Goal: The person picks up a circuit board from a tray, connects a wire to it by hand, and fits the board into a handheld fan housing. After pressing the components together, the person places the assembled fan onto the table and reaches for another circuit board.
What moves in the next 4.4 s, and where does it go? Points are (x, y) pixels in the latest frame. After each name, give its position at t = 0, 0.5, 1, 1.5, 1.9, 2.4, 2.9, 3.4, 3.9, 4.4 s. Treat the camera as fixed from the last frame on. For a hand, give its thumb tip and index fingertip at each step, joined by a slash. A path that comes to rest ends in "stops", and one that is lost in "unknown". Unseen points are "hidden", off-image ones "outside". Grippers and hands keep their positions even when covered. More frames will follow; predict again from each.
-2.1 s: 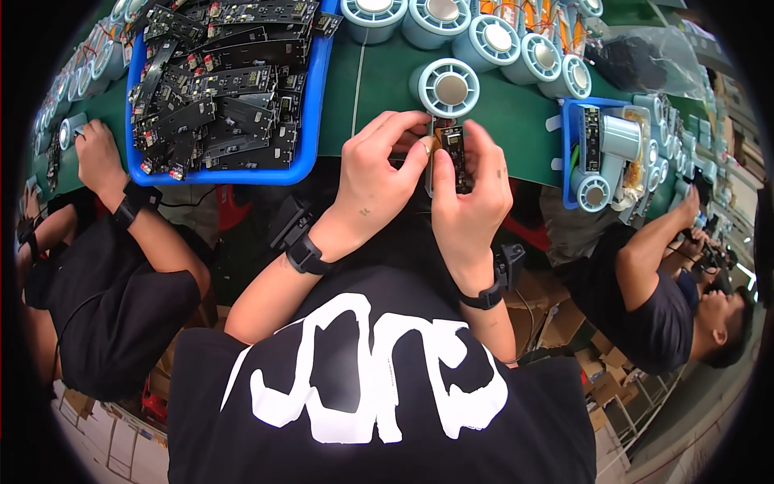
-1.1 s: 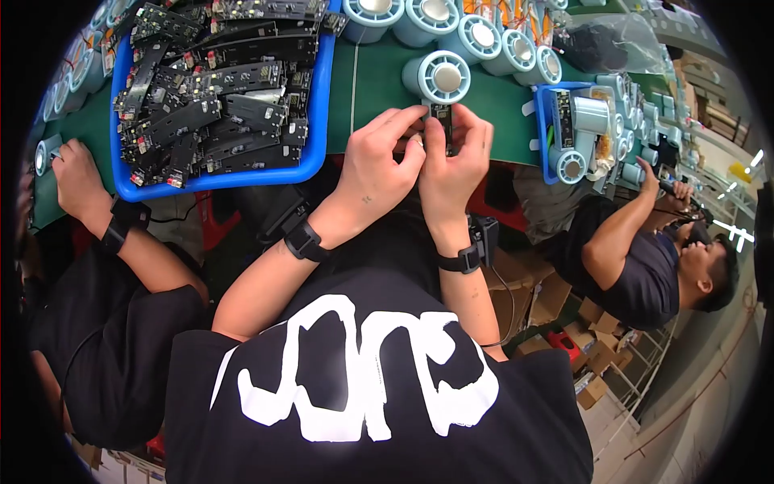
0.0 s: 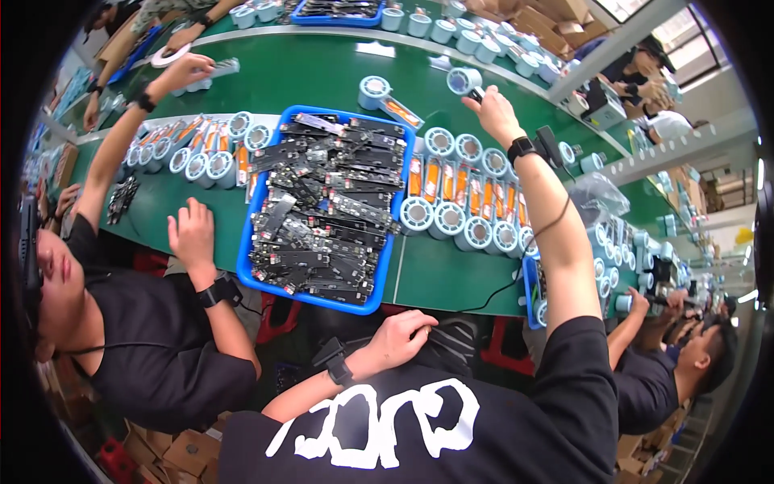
light blue handheld fan housing: (467, 85) (462, 88) (445, 97) (411, 114) (411, 114) (411, 114) (411, 114) hidden hidden hidden
black circuit board: (476, 96) (460, 101) (436, 111) (393, 131) (393, 131) (393, 131) (393, 131) hidden hidden hidden
light blue handheld fan housing: (386, 100) (386, 100) (413, 86) (432, 256) (439, 269) stops
black circuit board: hidden hidden hidden (302, 263) (302, 263) (311, 266) (326, 290) (426, 329) (416, 323) (411, 325)
left hand: (425, 328)/(433, 321) (414, 326)/(418, 324) (413, 340)/(422, 339) (365, 365)/(372, 364) (311, 303)/(300, 282) (300, 283)/(289, 259) (307, 306)/(303, 302) (411, 338)/(417, 315) (412, 319)/(408, 302) (407, 309)/(408, 295)
right hand: (463, 101)/(487, 99) (452, 90)/(472, 73) (433, 97)/(439, 89) (472, 283)/(467, 250) (447, 288)/(463, 282) (442, 274)/(462, 267) (448, 296)/(472, 270) (441, 336)/(444, 321) (424, 350)/(428, 341) (436, 301)/(436, 293)

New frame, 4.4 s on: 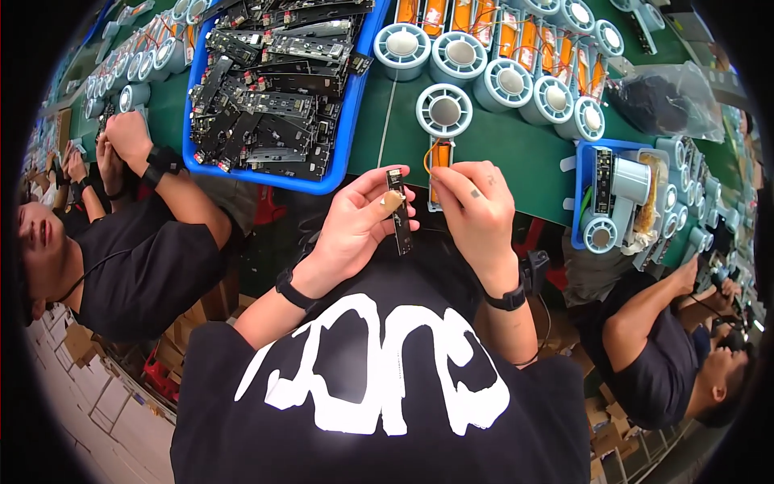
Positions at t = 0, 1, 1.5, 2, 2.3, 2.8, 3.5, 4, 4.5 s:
black circuit board: (399, 212) (402, 196) (402, 196) (406, 201) (400, 206) (398, 205) (401, 206) (414, 199) (479, 203)
left hand: (391, 189)/(403, 168) (406, 188)/(408, 157) (413, 186)/(408, 153) (416, 185)/(417, 160) (415, 186)/(420, 167) (412, 184)/(423, 174) (415, 186)/(426, 175) (425, 187)/(425, 164) (436, 214)/(451, 185)
right hand: (441, 181)/(438, 168) (419, 167)/(420, 158) (425, 171)/(426, 164) (441, 180)/(432, 166) (442, 178)/(429, 164) (444, 174)/(433, 165) (438, 175)/(433, 165) (437, 184)/(431, 170) (466, 213)/(481, 162)

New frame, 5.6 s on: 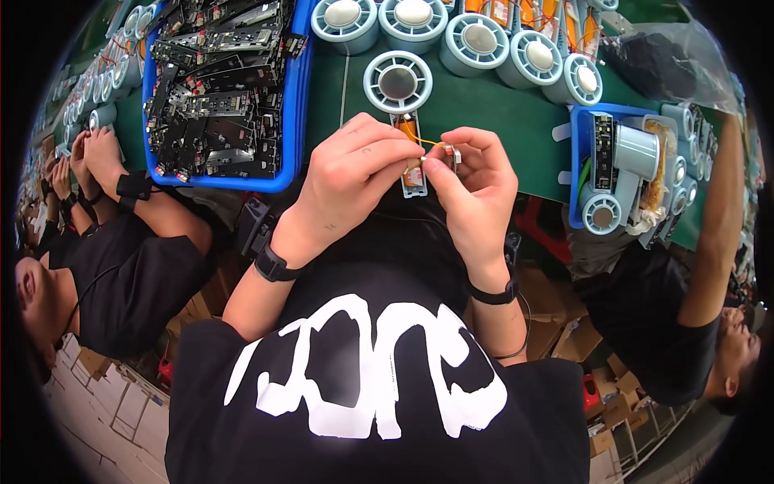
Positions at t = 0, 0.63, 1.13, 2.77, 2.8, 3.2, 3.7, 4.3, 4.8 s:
black circuit board: (456, 163) (447, 164) (445, 161) (443, 166) (444, 167) (436, 171) (467, 126) (482, 124) (470, 145)
left hand: (407, 157)/(414, 148) (416, 158)/(419, 149) (411, 157)/(418, 148) (419, 158)/(431, 137) (420, 160)/(433, 138) (413, 171)/(422, 153) (434, 189)/(424, 144) (441, 170)/(424, 118) (429, 154)/(428, 136)
right hand: (425, 164)/(439, 134) (436, 177)/(446, 146) (432, 180)/(445, 150) (437, 185)/(441, 148) (438, 185)/(442, 148) (428, 190)/(424, 160) (435, 126)/(450, 95) (453, 119)/(465, 102) (445, 132)/(466, 120)

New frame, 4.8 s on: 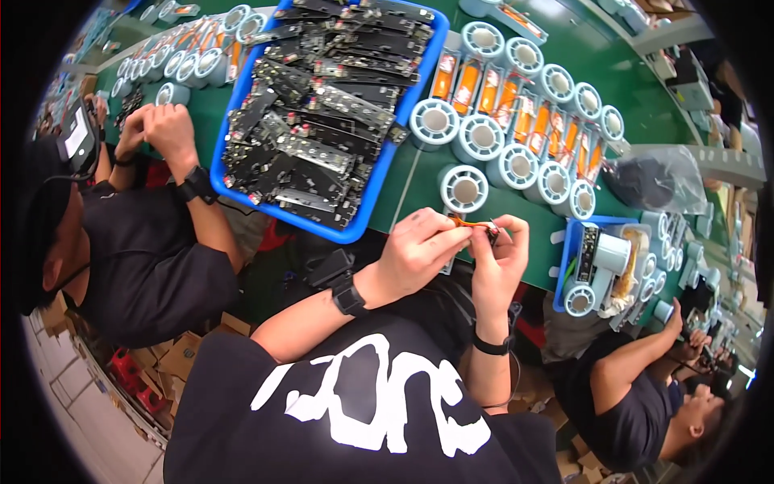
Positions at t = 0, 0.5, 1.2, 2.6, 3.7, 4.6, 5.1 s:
left hand: (461, 241)/(467, 228) (458, 237)/(464, 229) (457, 245)/(466, 237) (467, 239)/(470, 233) (468, 237)/(469, 231) (472, 239)/(471, 236) (486, 244)/(485, 238)
right hand: (476, 227)/(493, 220) (482, 241)/(494, 221) (467, 259)/(491, 239) (480, 254)/(488, 239) (482, 250)/(486, 235) (484, 248)/(488, 235) (504, 251)/(501, 236)

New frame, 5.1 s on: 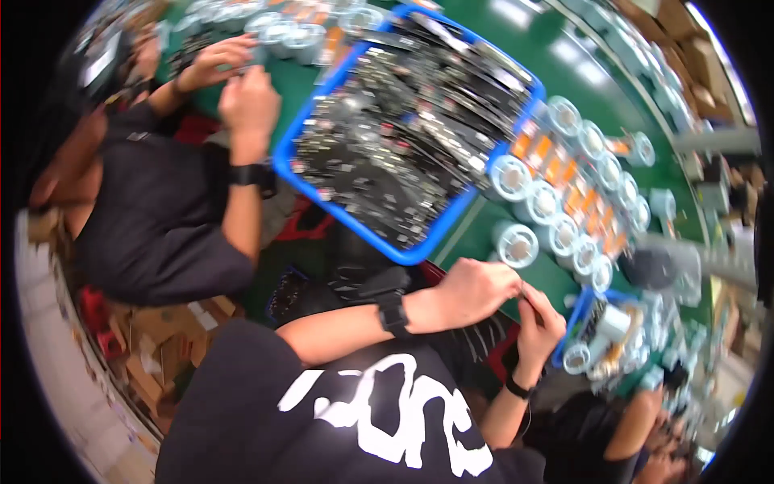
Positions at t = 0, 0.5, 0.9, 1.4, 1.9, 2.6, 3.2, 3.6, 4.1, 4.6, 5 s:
black circuit board: (521, 290) (508, 288) (509, 284) (502, 288) (494, 283) (501, 291) (497, 285) (492, 289) (494, 285) (495, 286) (506, 287)
light blue handheld fan housing: (664, 208) (664, 208) (664, 208) (664, 208) (664, 208) (664, 208) (670, 248) hidden hidden hidden hidden
light blue handheld fan housing: (634, 149) (634, 149) (634, 149) (634, 149) (634, 149) (634, 149) (634, 149) (634, 149) (707, 233) (691, 231) (710, 267)
left hand: (512, 291)/(511, 286) (497, 286)/(499, 280) (500, 284)/(498, 279) (496, 284)/(504, 277) (483, 278)/(494, 277) (479, 272)/(486, 269) (472, 277)/(475, 277) (467, 281)/(473, 279) (470, 278)/(473, 278) (473, 278)/(475, 276) (479, 279)/(484, 275)
right hand: (521, 300)/(524, 286) (507, 297)/(514, 285) (511, 294)/(515, 282) (501, 297)/(507, 284) (500, 292)/(504, 282) (521, 306)/(529, 295) (670, 266)/(678, 239) (656, 241)/(659, 223) (651, 239)/(658, 200) (650, 226)/(655, 207) (688, 259)/(688, 248)

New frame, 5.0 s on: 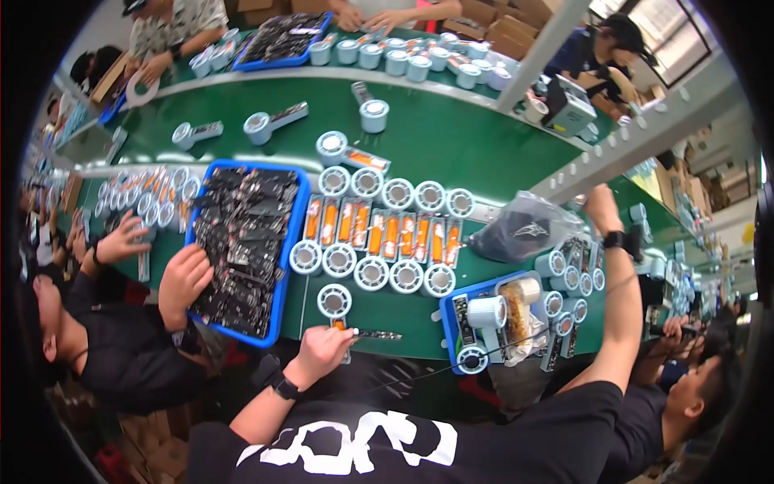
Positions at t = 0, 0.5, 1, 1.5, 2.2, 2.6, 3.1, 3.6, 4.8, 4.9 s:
light blue handheld fan housing: hidden (623, 290) (205, 242) (189, 256) stops
light blue handheld fan housing: (567, 192) (640, 245) (229, 212) (225, 228) stops
light blue handheld fan housing: (346, 151) (346, 151) (346, 151) (386, 156) (235, 257) (237, 277) stops
left hand: (352, 339)/(350, 335) (365, 343)/(360, 338) (366, 342)/(362, 338) (370, 338)/(365, 334) (374, 346)/(373, 319) (363, 339)/(368, 324) (357, 336)/(358, 327) (351, 336)/(356, 326) (349, 345)/(347, 331) (348, 344)/(347, 330)
right hand: (589, 196)/(583, 187) (622, 275)/(626, 249) (212, 241)/(205, 233) (382, 168)/(395, 143) (233, 305)/(213, 294) (356, 329)/(353, 315) (368, 350)/(364, 330) (371, 348)/(365, 331) (370, 353)/(366, 333) (367, 356)/(362, 335)

